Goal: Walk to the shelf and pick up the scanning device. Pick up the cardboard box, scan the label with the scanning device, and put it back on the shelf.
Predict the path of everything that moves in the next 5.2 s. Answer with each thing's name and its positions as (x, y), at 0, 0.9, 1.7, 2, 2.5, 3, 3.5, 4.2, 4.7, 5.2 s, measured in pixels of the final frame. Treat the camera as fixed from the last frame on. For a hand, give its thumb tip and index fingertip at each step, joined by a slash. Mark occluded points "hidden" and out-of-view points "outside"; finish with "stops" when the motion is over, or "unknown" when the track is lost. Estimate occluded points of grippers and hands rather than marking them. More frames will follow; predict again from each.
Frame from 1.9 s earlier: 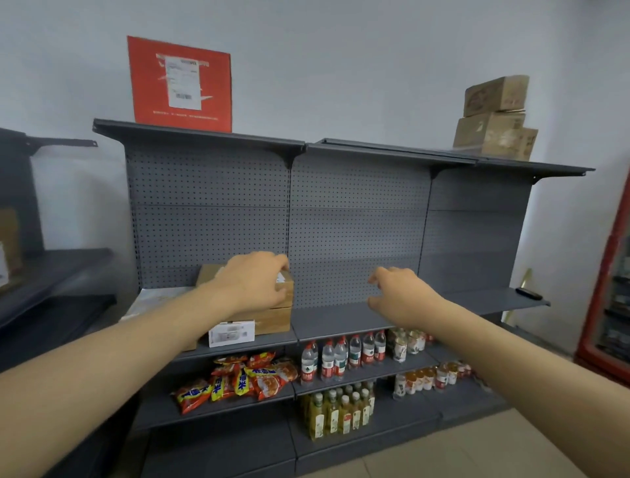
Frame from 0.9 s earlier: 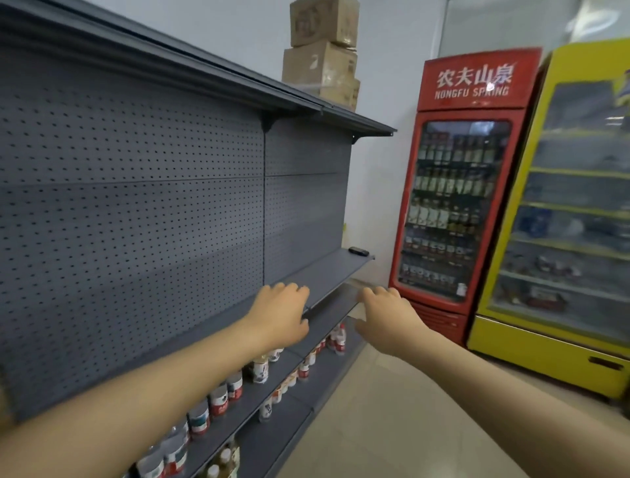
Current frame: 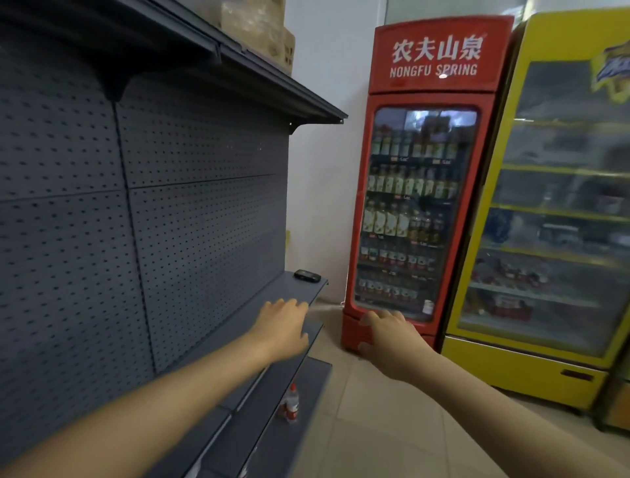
black handheld barcode scanner: (307, 276) (307, 276) (307, 276) (307, 276) (306, 275) (305, 275) (291, 262) (274, 311) (270, 424) outside
left hand: (308, 328)/(304, 309) (343, 250)/(339, 244) (317, 247)/(312, 245) (308, 258)/(302, 259) (298, 278)/(291, 279) (294, 274)/(286, 275) (285, 264)/(275, 262) (294, 325)/(281, 333) (319, 458)/outside outside
right hand: (361, 342)/(363, 317) (375, 246)/(375, 239) (335, 244)/(334, 242) (324, 259)/(322, 257) (308, 277)/(311, 273) (308, 277)/(310, 271) (298, 264)/(294, 259) (294, 312)/(270, 307) (304, 411)/(249, 424) outside

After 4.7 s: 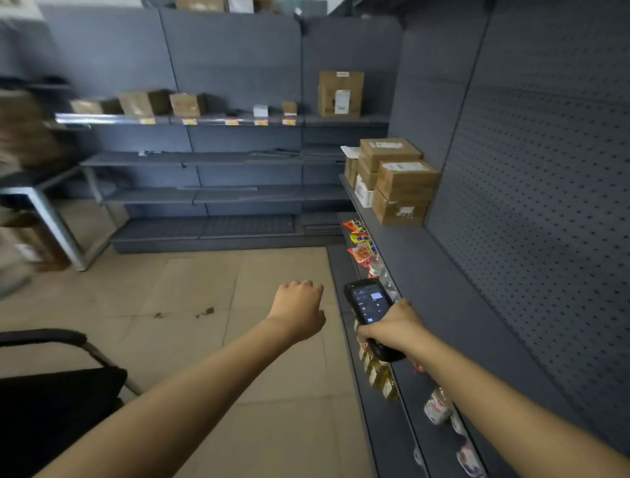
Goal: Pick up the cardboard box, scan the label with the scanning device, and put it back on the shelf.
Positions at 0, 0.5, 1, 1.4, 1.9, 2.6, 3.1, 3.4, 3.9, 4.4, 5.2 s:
black handheld barcode scanner: (375, 315) (330, 231) (321, 193) (337, 171) (367, 159) (386, 161) (387, 163) (387, 164) (382, 169) (377, 169) (366, 148)
small cardboard box labeled 汶上: (408, 179) (408, 179) (408, 179) (408, 179) (408, 179) (408, 179) (408, 179) (405, 180) (401, 191) (396, 186) (403, 169)
left hand: (323, 307)/(318, 290) (285, 233)/(280, 226) (284, 191)/(282, 187) (309, 170)/(309, 169) (347, 157)/(351, 155) (378, 157)/(383, 159) (382, 162)/(389, 162) (384, 165)/(391, 160) (382, 168)/(382, 173) (372, 163)/(381, 179) (368, 161)/(378, 162)
right hand: (357, 334)/(390, 309) (316, 240)/(339, 230) (308, 197)/(322, 197) (325, 173)/(333, 177) (354, 158)/(364, 161) (376, 164)/(382, 163) (376, 163)/(384, 167) (377, 164)/(384, 168) (373, 168)/(379, 172) (370, 165)/(379, 172) (356, 146)/(368, 153)

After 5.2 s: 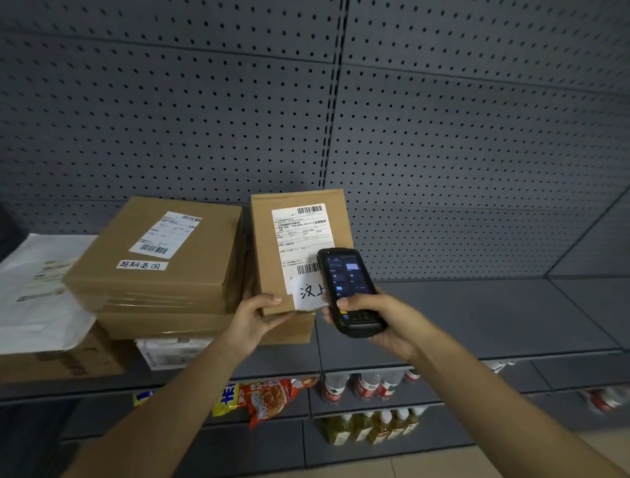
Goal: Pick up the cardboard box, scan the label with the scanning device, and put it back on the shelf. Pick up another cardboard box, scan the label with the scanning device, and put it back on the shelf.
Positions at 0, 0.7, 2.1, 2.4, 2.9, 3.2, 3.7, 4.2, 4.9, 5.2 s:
black handheld barcode scanner: (350, 291) (384, 282) (394, 288) (386, 291) (389, 289) (423, 286) (450, 291) (437, 291) (391, 274) (336, 288)
small cardboard box labeled 汶上: (301, 251) (319, 195) (318, 205) (319, 207) (332, 219) (371, 256) (402, 287) (399, 287) (406, 287) (406, 287)
left hand: (281, 302)/(285, 283) (293, 259)/(271, 206) (298, 269)/(272, 214) (299, 270)/(272, 217) (311, 270)/(284, 230) (356, 284)/(356, 281) (404, 294)/(391, 298) (400, 295)/(397, 298) (340, 290)/(338, 291) (289, 301)/(266, 293)
right hand: (337, 310)/(326, 292) (366, 308)/(343, 284) (376, 311)/(351, 293) (375, 312)/(344, 292) (367, 309)/(354, 289) (398, 305)/(413, 279) (437, 309)/(444, 289) (428, 306)/(435, 289) (379, 294)/(384, 275) (322, 300)/(323, 290)

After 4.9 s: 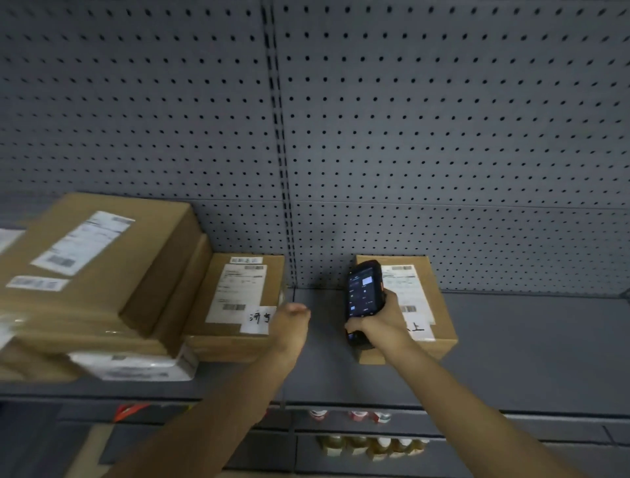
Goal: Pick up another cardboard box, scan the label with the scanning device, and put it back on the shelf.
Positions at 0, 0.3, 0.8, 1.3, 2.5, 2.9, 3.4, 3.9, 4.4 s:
black handheld barcode scanner: (365, 301) (290, 313) (267, 322) (291, 340) (307, 407) (328, 406) outside outside outside
small taped cardboard box labeled 济宁: (236, 304) (236, 304) (236, 302) (252, 326) (246, 371) (253, 327) (231, 261) (202, 270) (162, 306)
left hand: (303, 312)/(305, 310) (239, 321)/(218, 308) (230, 324)/(200, 305) (229, 322)/(207, 327) (224, 398)/(236, 384) (225, 385)/(241, 348) (198, 356)/(195, 280) (169, 358)/(183, 273) (152, 377)/(177, 284)
right hand: (345, 328)/(358, 299) (266, 330)/(277, 313) (243, 336)/(257, 323) (262, 358)/(286, 336) (286, 451)/(298, 396) (301, 432)/(300, 394) outside outside outside

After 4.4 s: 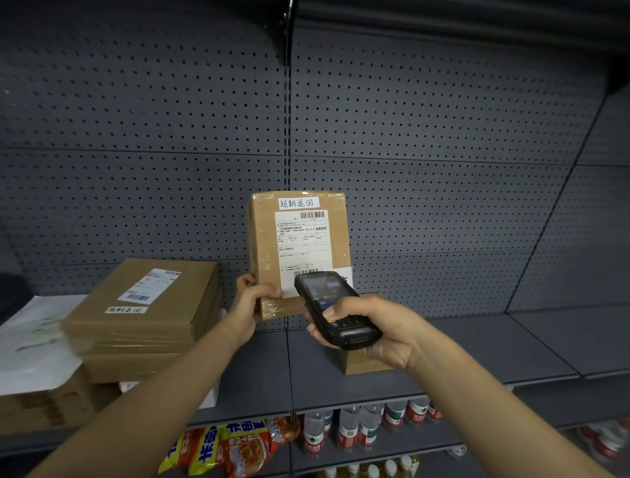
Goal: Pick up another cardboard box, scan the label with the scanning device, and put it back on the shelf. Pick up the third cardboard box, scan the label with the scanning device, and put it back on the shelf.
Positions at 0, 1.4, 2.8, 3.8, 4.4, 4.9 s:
black handheld barcode scanner: (337, 309) (366, 299) (407, 292) (240, 284) (184, 296) (191, 297)
small taped cardboard box labeled 济宁: (300, 253) (325, 278) (366, 301) (383, 294) stops
wide flat cardboard box with shipping label: (144, 299) (144, 299) (144, 299) (144, 299) (157, 303) (158, 297)
left hand: (281, 295)/(264, 278) (309, 288)/(310, 288) (364, 290)/(360, 311) (189, 285)/(196, 284) (96, 296)/(87, 306) (109, 291)/(122, 299)
right hand: (322, 323)/(309, 315) (349, 315)/(355, 296) (395, 302)/(396, 294) (228, 291)/(224, 292) (166, 302)/(175, 297) (171, 306)/(181, 299)

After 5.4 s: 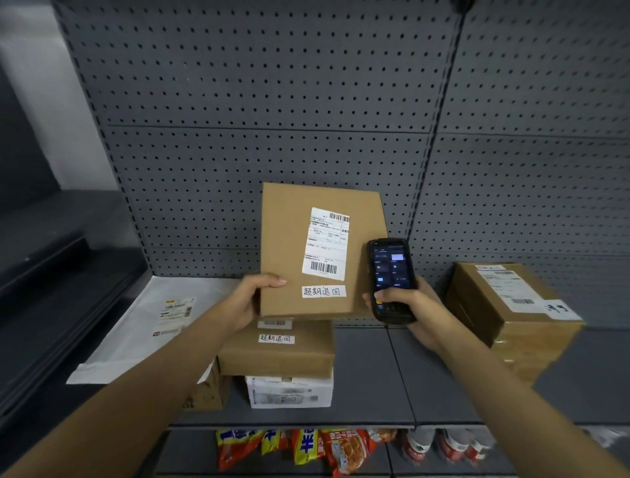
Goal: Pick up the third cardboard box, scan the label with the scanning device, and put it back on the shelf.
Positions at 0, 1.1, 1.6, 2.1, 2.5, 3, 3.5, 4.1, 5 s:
black handheld barcode scanner: (392, 280) (567, 377) (543, 377) (546, 383) (541, 384) (527, 366) (508, 360) (490, 368) (470, 370)
wide flat cardboard box with shipping label: (322, 251) (444, 258) (442, 258) (436, 261) (433, 263) (426, 280) (408, 307) (415, 333) (411, 348)
left hand: (288, 286)/(292, 278) (405, 325)/(377, 279) (406, 329)/(375, 282) (401, 330)/(369, 288) (395, 331)/(370, 286) (401, 318)/(392, 301) (377, 308)/(382, 310) (393, 328)/(396, 336) (385, 344)/(392, 352)
right hand: (373, 297)/(378, 271) (567, 409)/(511, 367) (543, 408)/(484, 367) (544, 415)/(489, 372) (541, 415)/(486, 371) (515, 397)/(494, 346) (485, 377)/(488, 349) (478, 385)/(480, 367) (459, 387)/(466, 369)

